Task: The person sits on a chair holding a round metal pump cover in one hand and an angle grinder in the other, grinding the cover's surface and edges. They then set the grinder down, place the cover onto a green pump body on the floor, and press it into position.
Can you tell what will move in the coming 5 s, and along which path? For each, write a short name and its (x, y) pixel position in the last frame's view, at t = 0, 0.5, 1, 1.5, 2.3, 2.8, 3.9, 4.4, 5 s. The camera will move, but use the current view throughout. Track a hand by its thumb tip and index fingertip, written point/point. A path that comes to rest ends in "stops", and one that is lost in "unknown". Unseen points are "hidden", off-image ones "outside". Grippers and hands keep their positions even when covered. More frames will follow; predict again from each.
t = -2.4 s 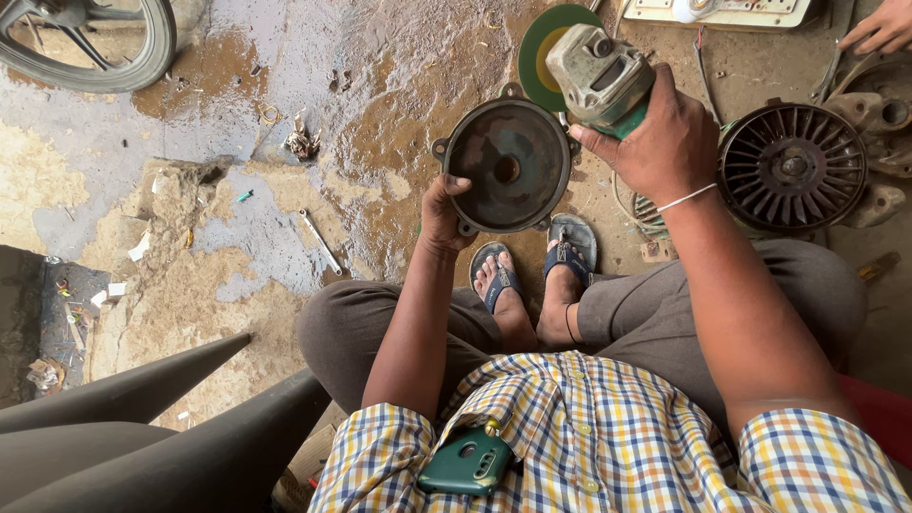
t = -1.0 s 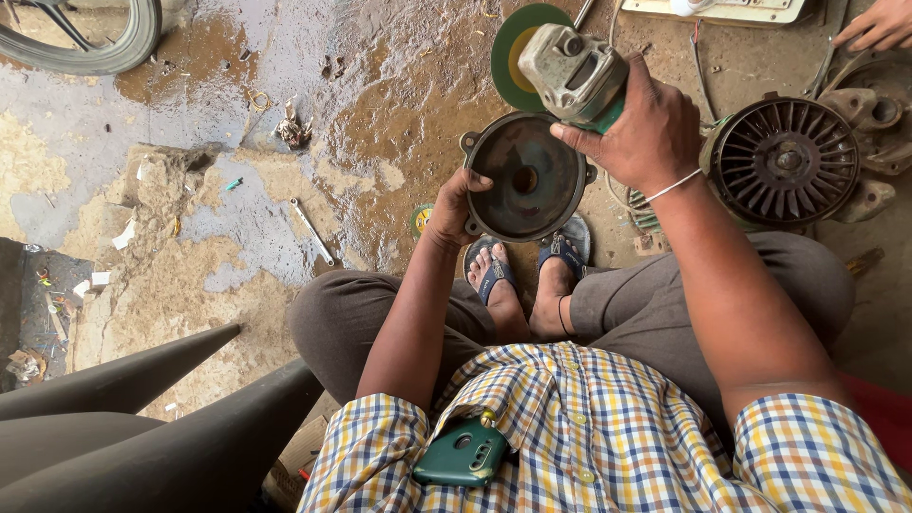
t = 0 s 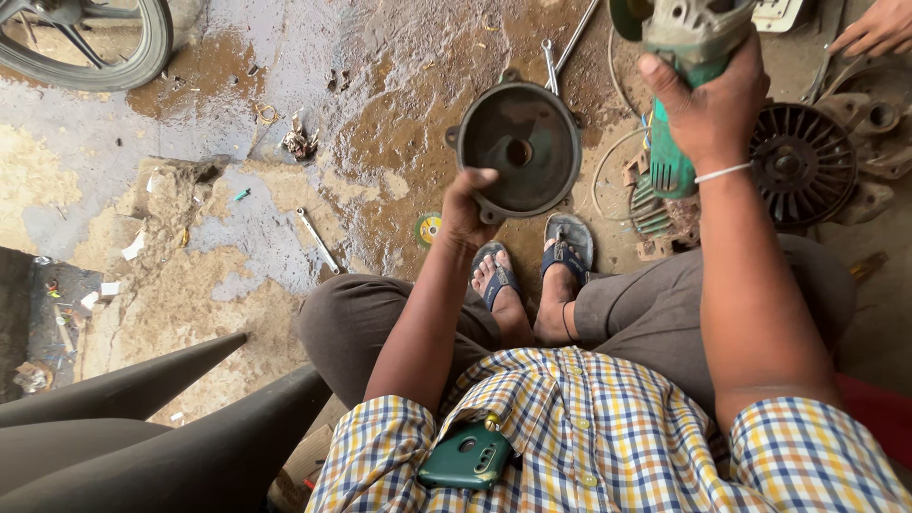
round metal pump cover: (519, 151) (483, 142) (473, 140) (477, 145) (500, 162) (511, 174) (534, 184) (487, 143) (467, 142)
green angle grinder: (693, 50) (630, 80) (615, 97) (608, 93) (605, 79) (590, 80) (579, 73) (650, 66) (609, 100)
left hand: (485, 169)/(510, 143) (443, 162)/(466, 145) (442, 173)/(458, 146) (445, 177)/(461, 151) (459, 182)/(479, 164) (472, 189)/(487, 163) (498, 184)/(511, 160) (448, 169)/(471, 146) (436, 175)/(452, 146)
right hand: (648, 72)/(705, 25) (587, 127)/(667, 91) (582, 145)/(654, 97) (577, 142)/(647, 96) (572, 129)/(643, 80) (557, 132)/(625, 76) (547, 125)/(596, 71) (607, 121)/(671, 69) (578, 147)/(648, 102)

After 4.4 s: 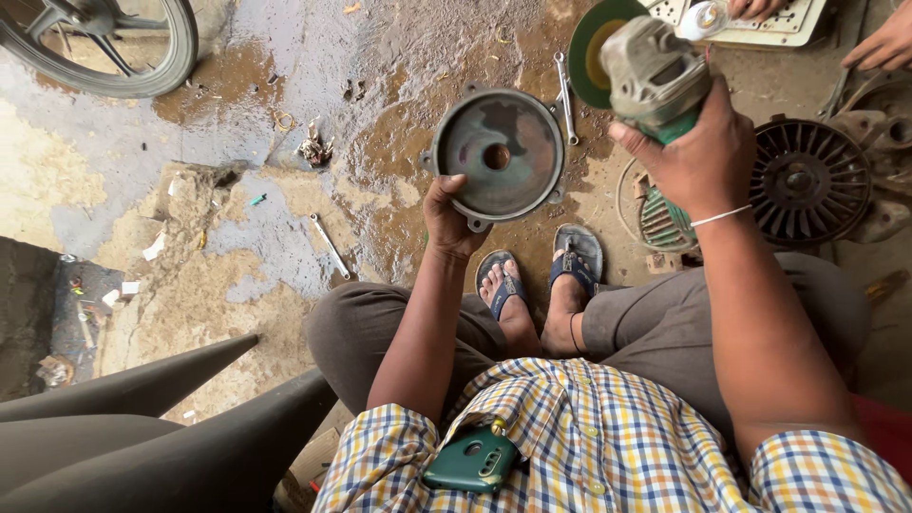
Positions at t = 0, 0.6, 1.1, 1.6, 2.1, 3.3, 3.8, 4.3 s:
round metal pump cover: (497, 154) (478, 153) (486, 166) (504, 178) (521, 191) (466, 142) (457, 147) (455, 151)
green angle grinder: (660, 83) (619, 115) (612, 112) (604, 98) (591, 100) (673, 86) (599, 125) (587, 126)
left hand: (458, 179)/(482, 157) (446, 185)/(463, 156) (447, 192)/(468, 167) (464, 197)/(484, 180) (481, 205)/(498, 175) (414, 151)/(446, 132) (403, 161)/(432, 142) (406, 165)/(435, 149)
right hand: (616, 135)/(682, 86) (588, 161)/(658, 117) (579, 158)/(649, 112) (574, 145)/(647, 93) (563, 149)/(626, 88) (635, 131)/(686, 86) (573, 172)/(631, 136) (564, 180)/(627, 125)

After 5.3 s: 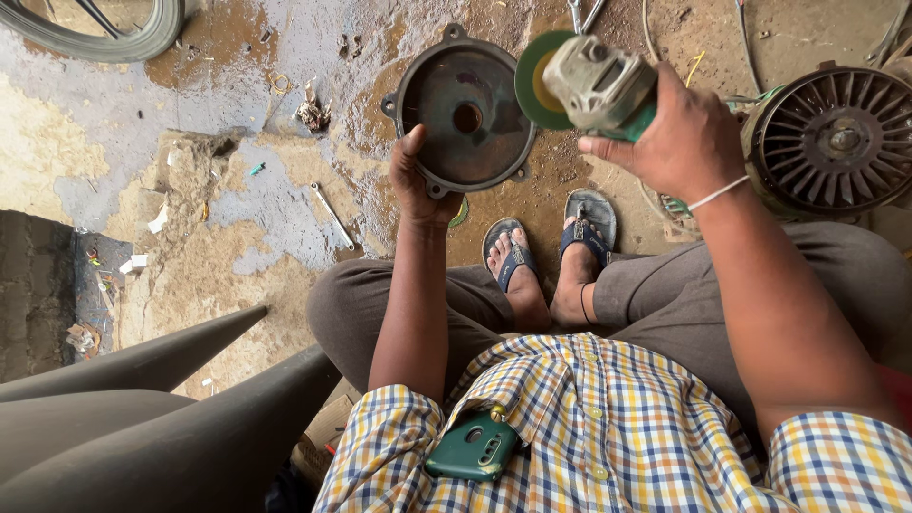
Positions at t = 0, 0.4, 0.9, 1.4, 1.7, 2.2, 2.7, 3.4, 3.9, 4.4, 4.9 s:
round metal pump cover: (466, 115) (467, 114) (467, 115) (473, 117) (472, 116) (483, 124) (480, 123) (490, 128) (509, 138) (510, 136) (516, 141)
green angle grinder: (606, 91) (608, 87) (612, 82) (616, 77) (616, 88) (616, 66) (616, 83) (618, 74) (622, 54) stops
left hand: (413, 132)/(445, 112) (416, 131)/(445, 110) (414, 133)/(445, 111) (424, 132)/(453, 115) (423, 134)/(452, 115) (435, 137)/(464, 120) (429, 138)/(462, 118) (442, 142)/(470, 122) (462, 148)/(488, 132) (466, 151)/(493, 133) (475, 158)/(497, 137)
right hand: (579, 150)/(647, 79) (581, 147)/(649, 82) (585, 142)/(647, 78) (589, 137)/(656, 74) (593, 146)/(658, 78) (590, 132)/(662, 60) (594, 137)/(658, 69) (594, 131)/(652, 57) (593, 116)/(654, 46) (593, 113)/(649, 49) (588, 109)/(645, 48)

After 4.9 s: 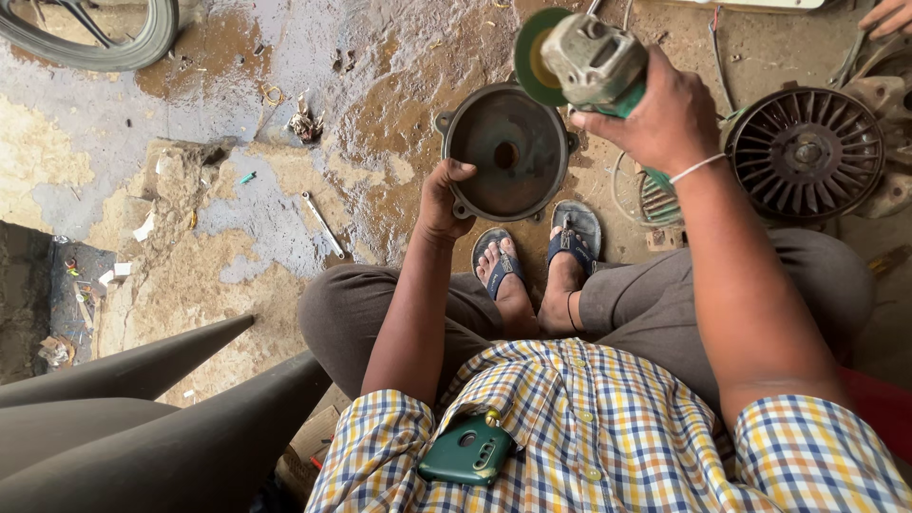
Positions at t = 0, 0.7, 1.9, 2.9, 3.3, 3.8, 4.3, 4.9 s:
round metal pump cover: (504, 152) (515, 163) (530, 174) (537, 174) (539, 162) (522, 158) stops
green angle grinder: (600, 68) (594, 67) (569, 77) (578, 60) (711, 31) (696, 38) (634, 75) (616, 79)
left hand: (465, 168)/(487, 149) (476, 172)/(501, 157) (493, 175)/(505, 171) (504, 172)/(522, 161) (494, 171)/(528, 167) (432, 139)/(495, 123) (458, 142)/(496, 128) (457, 145)/(491, 131)
right hand: (573, 123)/(626, 67) (566, 124)/(618, 56) (548, 135)/(599, 60) (558, 121)/(600, 57) (669, 45)/outside (652, 80)/(708, 28) (598, 128)/(668, 84) (584, 132)/(649, 87)

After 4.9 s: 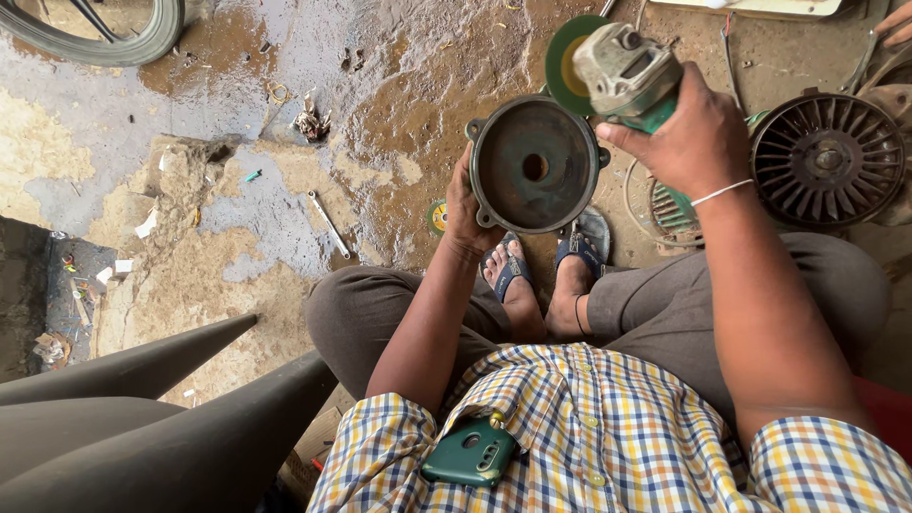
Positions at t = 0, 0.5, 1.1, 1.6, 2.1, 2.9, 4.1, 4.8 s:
round metal pump cover: (534, 165) (533, 165) (527, 164) (509, 149) (503, 147) (503, 154) (497, 146) (485, 141)
green angle grinder: (633, 83) (618, 76) (621, 66) (677, 69) (660, 77) (618, 94) (618, 84) (615, 86)
left hand: (470, 146)/(504, 133) (471, 143)/(502, 130) (461, 142)/(501, 136) (392, 156)/(488, 125) (394, 143)/(486, 122) (428, 148)/(458, 133) (426, 148)/(462, 128) (411, 148)/(444, 124)
right hand: (599, 135)/(665, 91) (590, 128)/(654, 74) (588, 120)/(648, 67) (636, 116)/(698, 59) (621, 129)/(682, 82) (592, 147)/(655, 102) (580, 133)/(645, 86) (581, 137)/(643, 95)

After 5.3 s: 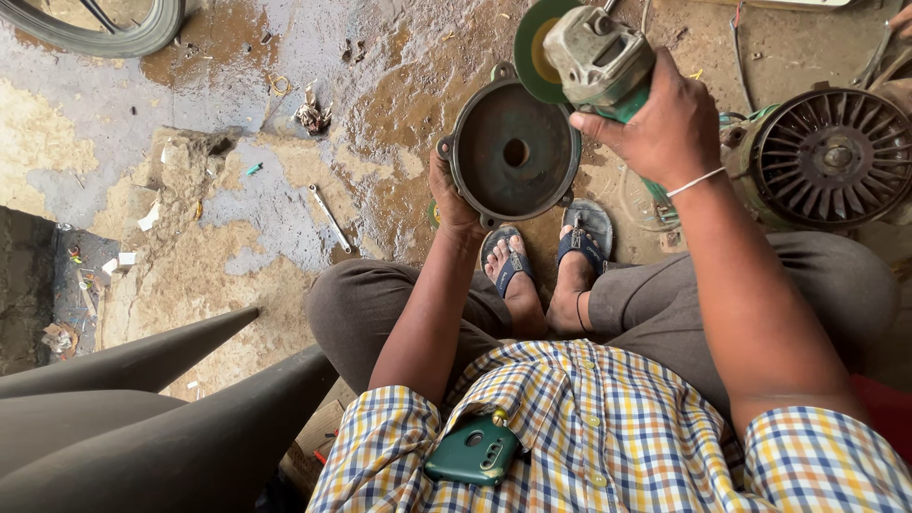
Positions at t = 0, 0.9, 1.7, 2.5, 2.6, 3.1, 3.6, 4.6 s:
round metal pump cover: (516, 150) (527, 156) (544, 172) (548, 164) (537, 162) (516, 159) (524, 162) (536, 172)
green angle grinder: (601, 67) (597, 67) (573, 77) (625, 45) (678, 34) (658, 74) (615, 87) (587, 82)
left hand: (439, 140)/(467, 130) (454, 143)/(475, 135) (482, 149)/(508, 144) (476, 136)/(510, 131) (460, 146)/(510, 139) (452, 148)/(481, 133) (461, 144)/(489, 129) (481, 146)/(506, 135)
right hand: (578, 123)/(638, 71) (571, 124)/(631, 71) (558, 133)/(617, 72) (591, 100)/(635, 41) (633, 78)/(692, 19) (618, 129)/(685, 91) (587, 139)/(651, 90) (568, 135)/(629, 71)

